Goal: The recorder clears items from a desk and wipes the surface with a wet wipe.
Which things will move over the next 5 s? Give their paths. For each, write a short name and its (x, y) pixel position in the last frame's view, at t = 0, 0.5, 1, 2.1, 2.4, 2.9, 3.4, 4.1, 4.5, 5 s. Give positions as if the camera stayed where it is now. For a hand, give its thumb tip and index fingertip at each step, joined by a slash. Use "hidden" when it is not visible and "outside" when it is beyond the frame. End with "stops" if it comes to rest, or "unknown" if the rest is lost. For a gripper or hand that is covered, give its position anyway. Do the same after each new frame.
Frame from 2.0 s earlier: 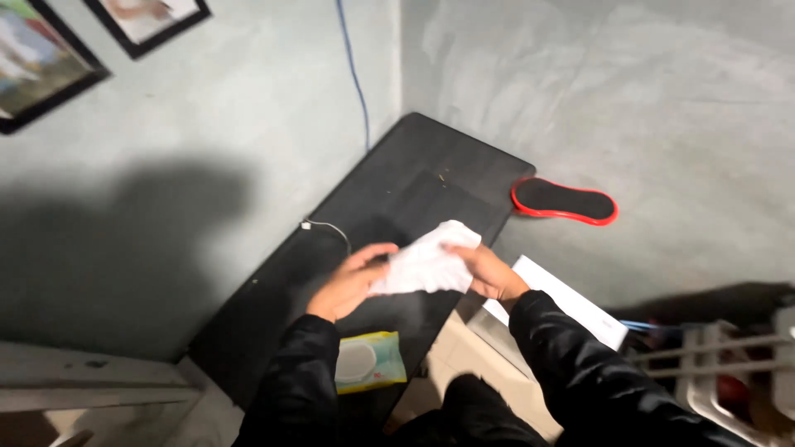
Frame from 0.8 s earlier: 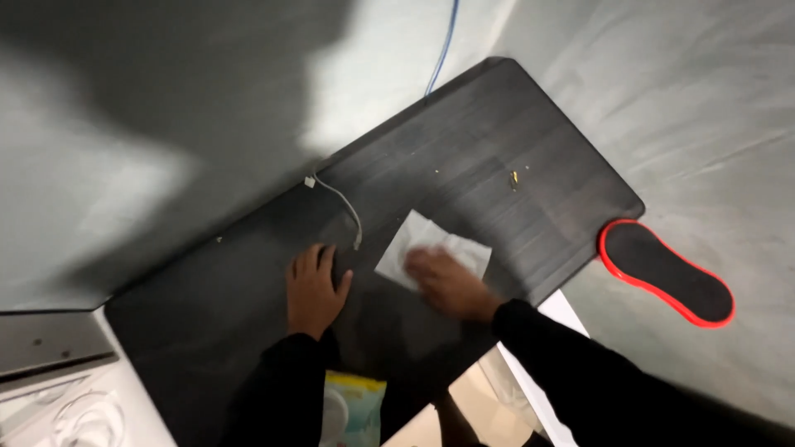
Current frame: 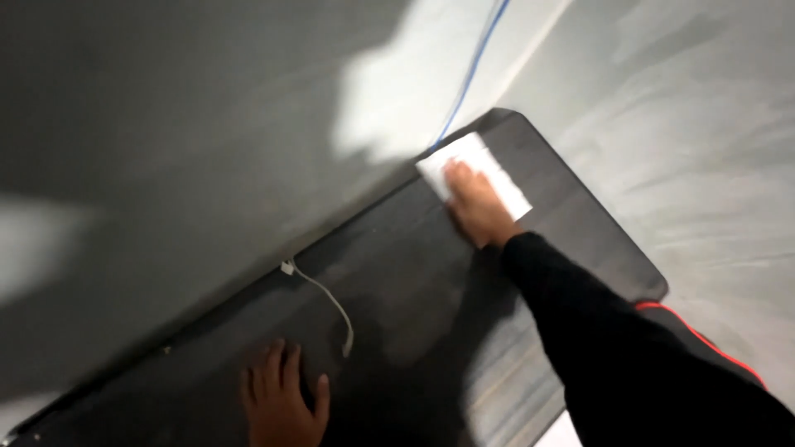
white wet wipe: (475, 184) (416, 213) (475, 165) (577, 214) (632, 241) (534, 236) (557, 247) (534, 225) (533, 258) (574, 241)
left hand: (318, 372)/(293, 350) (314, 367)/(285, 347) (311, 373)/(286, 352) (313, 349)/(290, 329) unknown
right hand: (451, 202)/(446, 169) (376, 233)/(390, 197) (452, 186)/(447, 155) (585, 204)/(583, 190) (656, 244)/(650, 235) (565, 251)/(563, 233) (546, 255)/(553, 237) (520, 255)/(523, 234) (570, 252)/(554, 235) (555, 244)/(560, 225)

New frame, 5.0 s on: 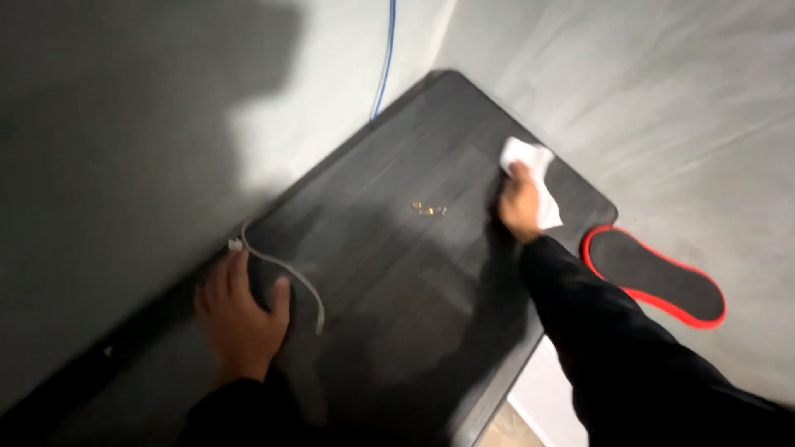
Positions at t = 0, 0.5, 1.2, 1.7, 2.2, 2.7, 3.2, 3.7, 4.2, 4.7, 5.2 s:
white wet wipe: (530, 178) (541, 226) (483, 265) (548, 284) (578, 219) (543, 266) (459, 211) (498, 159) (465, 103) (418, 127) (435, 123)
left hand: (281, 279)/(242, 250) (364, 319)/(368, 270) (359, 329)/(362, 291) (352, 322)/(364, 281) (359, 299)/(363, 261) (345, 298)/(351, 261) (345, 295)/(351, 257) (351, 307)/(350, 260) (354, 303)/(352, 261) (343, 300)/(343, 258) (340, 298)/(342, 257)
right hand: (513, 184)/(513, 164) (569, 236)/(565, 220) (460, 279)/(458, 249) (532, 305)/(541, 278) (531, 205)/(564, 196) (525, 278)/(533, 254) (435, 236)/(446, 199) (467, 173)/(488, 148) (432, 102)/(452, 81) (390, 139)/(389, 122) (411, 146)/(420, 114)

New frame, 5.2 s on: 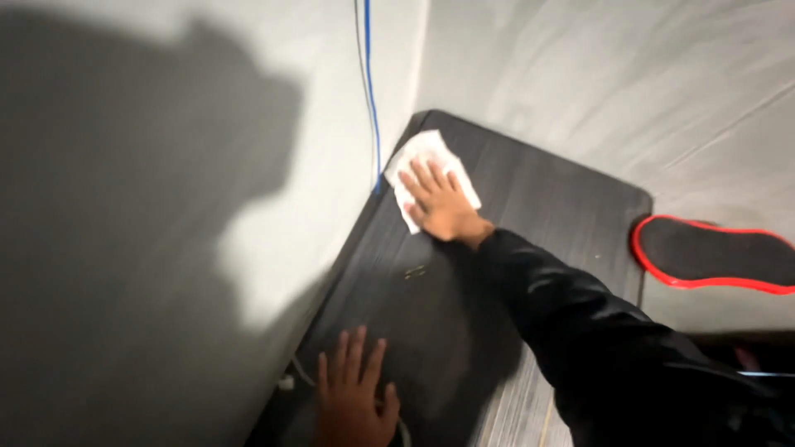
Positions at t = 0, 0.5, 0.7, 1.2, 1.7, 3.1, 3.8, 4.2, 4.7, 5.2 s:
white wet wipe: (430, 176) (530, 166) (612, 194) (491, 164) (600, 221) (461, 147) (619, 271) (540, 195) (441, 224) (621, 367)
left hand: (391, 385)/(379, 340) (397, 396)/(386, 346) (396, 389)/(386, 341) (410, 377)/(387, 332) (408, 374)/(384, 335) (420, 372)/(397, 325) (411, 374)/(389, 332) (415, 376)/(390, 334) (414, 380)/(393, 339) (411, 375)/(389, 334)
right hand: (413, 206)/(412, 172) (505, 179)/(513, 149) (574, 202)/(592, 176) (461, 179)/(473, 152) (564, 240)/(581, 209) (428, 155)/(452, 129) (586, 283)/(613, 257) (503, 207)/(526, 182) (408, 251)/(432, 217) (592, 393)/(617, 367)

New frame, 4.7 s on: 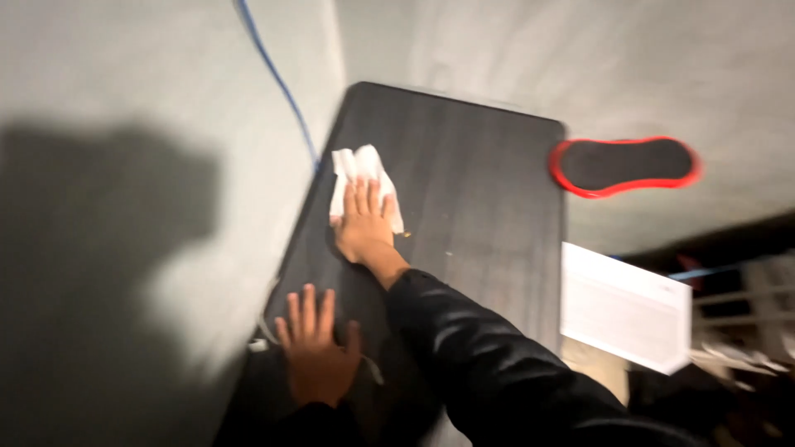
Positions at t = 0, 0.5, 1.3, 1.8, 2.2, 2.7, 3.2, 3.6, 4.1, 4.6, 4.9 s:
white wet wipe: (364, 189) (538, 278) (333, 226) (538, 296) (607, 325) (539, 181) (527, 344) (547, 268) (523, 164) (527, 151) (548, 270)
right hand: (334, 217)/(352, 183) (519, 306)/(535, 279) (308, 256)/(314, 218) (556, 327)/(554, 317) (630, 315)/(610, 303) (552, 189)/(546, 184) (556, 378)/(534, 356) (604, 277)/(604, 253) (495, 187)/(513, 155) (493, 171)/(515, 146) (522, 304)/(551, 266)

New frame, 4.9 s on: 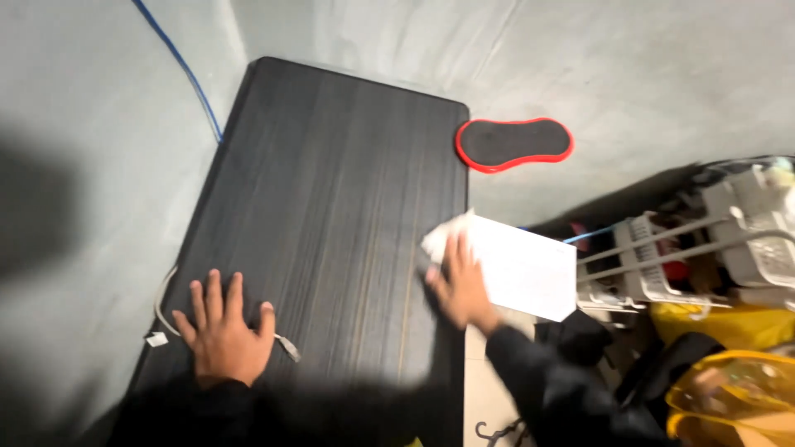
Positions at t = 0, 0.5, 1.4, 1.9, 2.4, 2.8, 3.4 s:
white wet wipe: (450, 240) (452, 208) (459, 119) (514, 122) (513, 120) (495, 114) (481, 128)
left hand: (265, 307)/(236, 277) (269, 309)/(241, 277) (270, 311)/(245, 288) (261, 323)/(235, 296) (257, 323)/(233, 297) (261, 320)/(237, 294) (264, 322)/(239, 295)
right hand: (430, 274)/(455, 236) (429, 244)/(456, 206) (440, 140)/(465, 118) (500, 159)/(506, 126) (498, 154)/(515, 120) (454, 146)/(487, 118) (469, 165)/(473, 134)

